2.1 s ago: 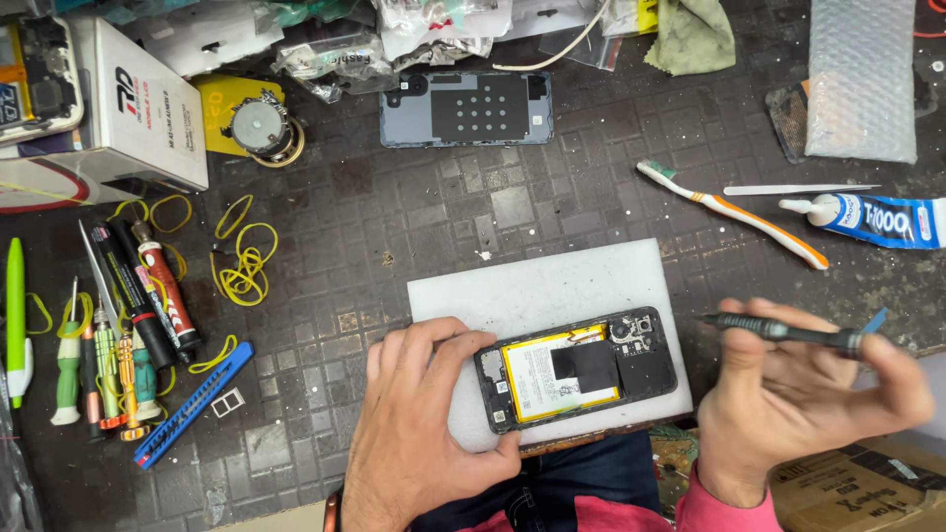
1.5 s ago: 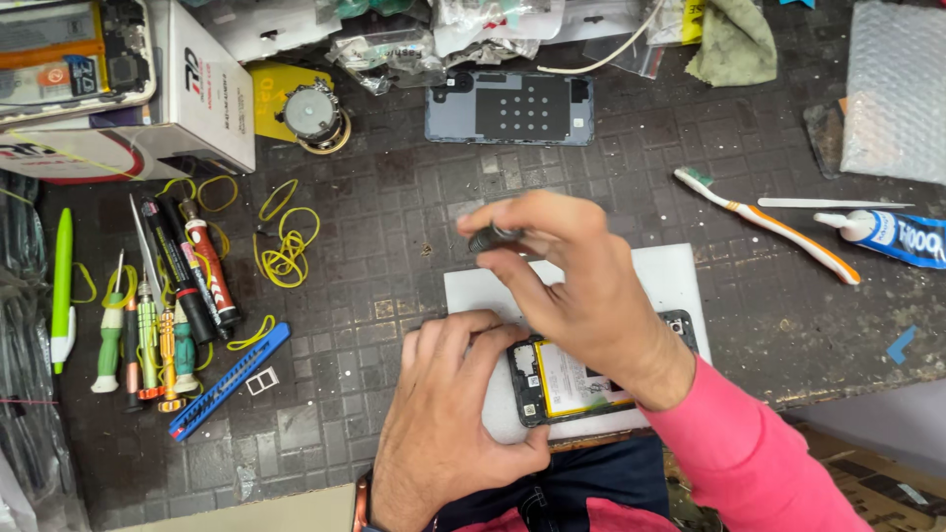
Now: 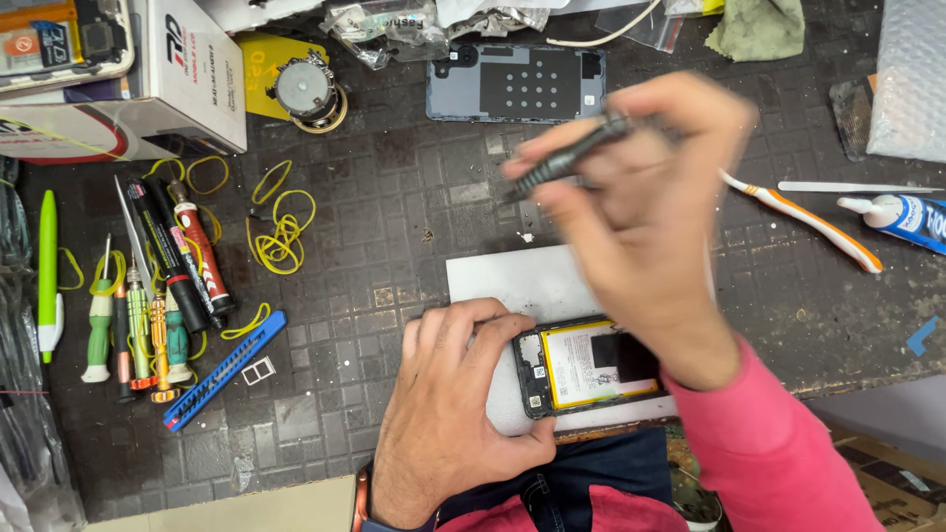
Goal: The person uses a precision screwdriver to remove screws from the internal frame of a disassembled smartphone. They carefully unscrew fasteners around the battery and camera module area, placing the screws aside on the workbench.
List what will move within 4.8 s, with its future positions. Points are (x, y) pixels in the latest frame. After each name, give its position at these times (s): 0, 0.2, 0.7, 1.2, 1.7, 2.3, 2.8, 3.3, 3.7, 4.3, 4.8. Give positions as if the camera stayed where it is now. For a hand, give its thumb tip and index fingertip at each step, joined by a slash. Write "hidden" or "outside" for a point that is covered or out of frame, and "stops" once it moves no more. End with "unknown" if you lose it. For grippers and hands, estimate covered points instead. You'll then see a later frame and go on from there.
dark gray metal precision screwdriver: (573, 152) (769, 189) (811, 334) (804, 330) (811, 329) (824, 344) (820, 375) (790, 383) (792, 373) (802, 371) (790, 373)
right hand: (546, 180)/(626, 119) (750, 210)/(856, 149) (793, 348)/(882, 310) (781, 333)/(877, 300) (784, 333)/(888, 299) (783, 350)/(910, 321) (762, 370)/(900, 368) (771, 393)/(853, 371) (758, 378)/(859, 358) (800, 390)/(878, 373) (759, 377)/(855, 349)

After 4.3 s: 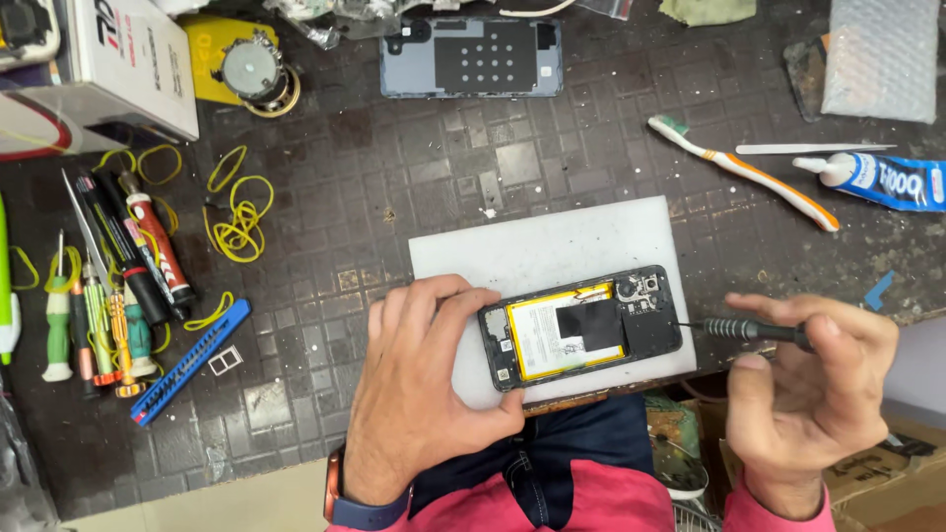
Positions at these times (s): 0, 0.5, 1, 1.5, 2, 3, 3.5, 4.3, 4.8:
dark gray metal precision screwdriver: (754, 330) (740, 331) (729, 317) (744, 323) (742, 330) (732, 332) (736, 345) (737, 348) (766, 201)
right hand: (755, 348)/(819, 324) (714, 338)/(794, 302) (706, 335)/(775, 282) (721, 336)/(804, 312) (727, 344)/(803, 310) (696, 333)/(772, 309) (702, 346)/(791, 328) (694, 345)/(803, 342) (708, 224)/(831, 180)

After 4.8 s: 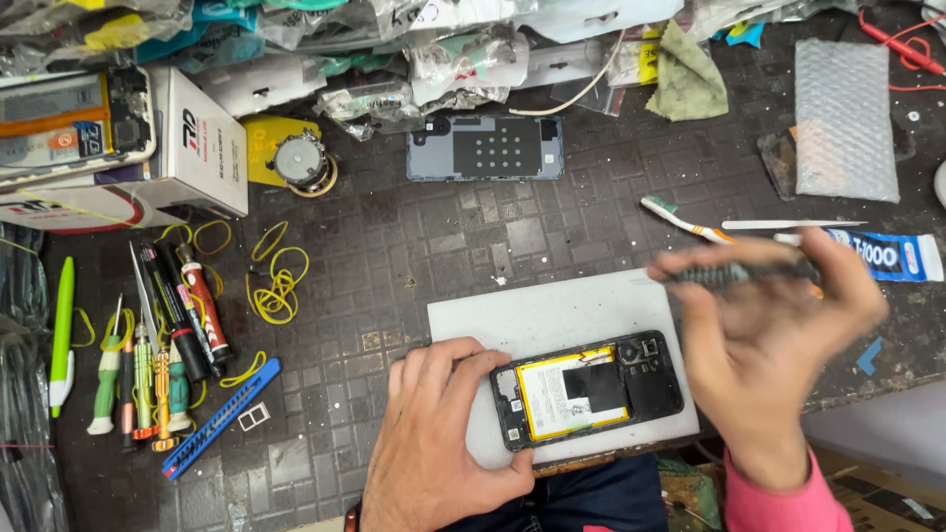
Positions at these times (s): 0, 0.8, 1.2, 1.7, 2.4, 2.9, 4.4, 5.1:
dark gray metal precision screwdriver: (739, 272) (653, 213) (779, 324) (725, 373) (715, 372) (692, 425) (690, 423) (689, 430)
right hand: (693, 290)/(788, 257) (628, 225)/(686, 166) (735, 332)/(847, 275) (687, 391)/(776, 321) (679, 394)/(769, 314) (658, 429)/(730, 401) (694, 426)/(713, 399) (674, 442)/(723, 411)

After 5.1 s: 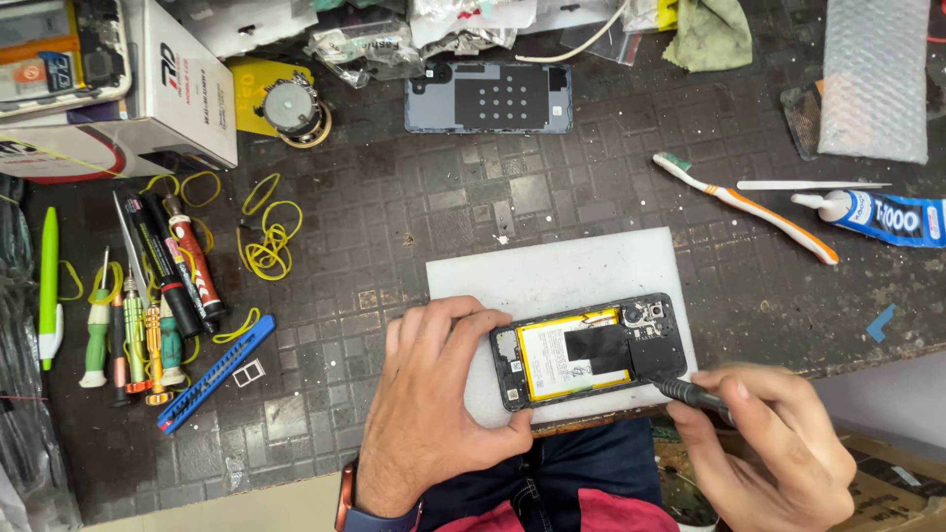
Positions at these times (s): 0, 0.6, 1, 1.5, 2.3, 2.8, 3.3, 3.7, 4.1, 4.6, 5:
dark gray metal precision screwdriver: (692, 395) (681, 401) (692, 404) (702, 402) (686, 296) (562, 229) (671, 218) (779, 333) (768, 352) stops
right hand: (675, 407)/(731, 375) (652, 400)/(709, 383) (658, 395)/(730, 384) (667, 406)/(760, 388) (648, 309)/(748, 273) (552, 238)/(585, 217) (652, 233)/(729, 193) (738, 339)/(830, 290) (734, 358)/(818, 305) stops

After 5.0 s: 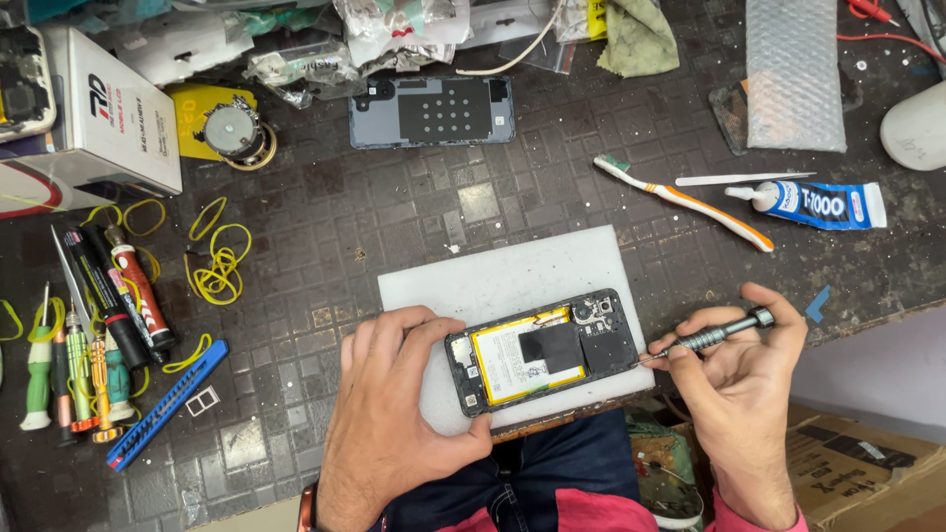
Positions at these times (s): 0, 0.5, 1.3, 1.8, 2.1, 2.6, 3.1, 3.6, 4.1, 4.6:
dark gray metal precision screwdriver: (708, 338) (711, 337) (711, 375) (677, 372) (681, 366) (682, 370) (682, 374) (679, 366) (670, 383) (686, 384)
right hand: (677, 346)/(745, 289) (678, 345)/(745, 285) (659, 371)/(753, 344) (675, 384)/(700, 351) (671, 382)/(711, 339) (683, 381)/(713, 333) (668, 377)/(711, 326) (663, 379)/(709, 322) (652, 385)/(701, 353) (657, 387)/(725, 354)

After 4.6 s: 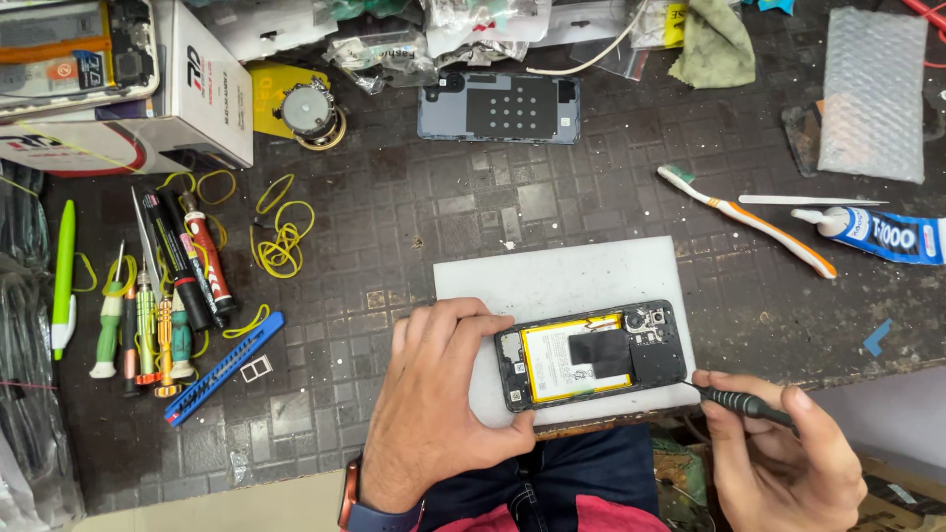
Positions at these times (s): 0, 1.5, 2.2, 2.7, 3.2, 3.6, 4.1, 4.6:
dark gray metal precision screwdriver: (746, 405) (584, 149) (751, 242) (728, 264) (727, 267) (735, 267) (746, 290) (699, 299)
right hand: (712, 405)/(797, 379) (566, 169)/(613, 54) (723, 261)/(809, 177) (702, 278)/(783, 192) (698, 284)/(779, 191) (706, 282)/(794, 197) (696, 305)/(825, 235) (671, 320)/(715, 262)

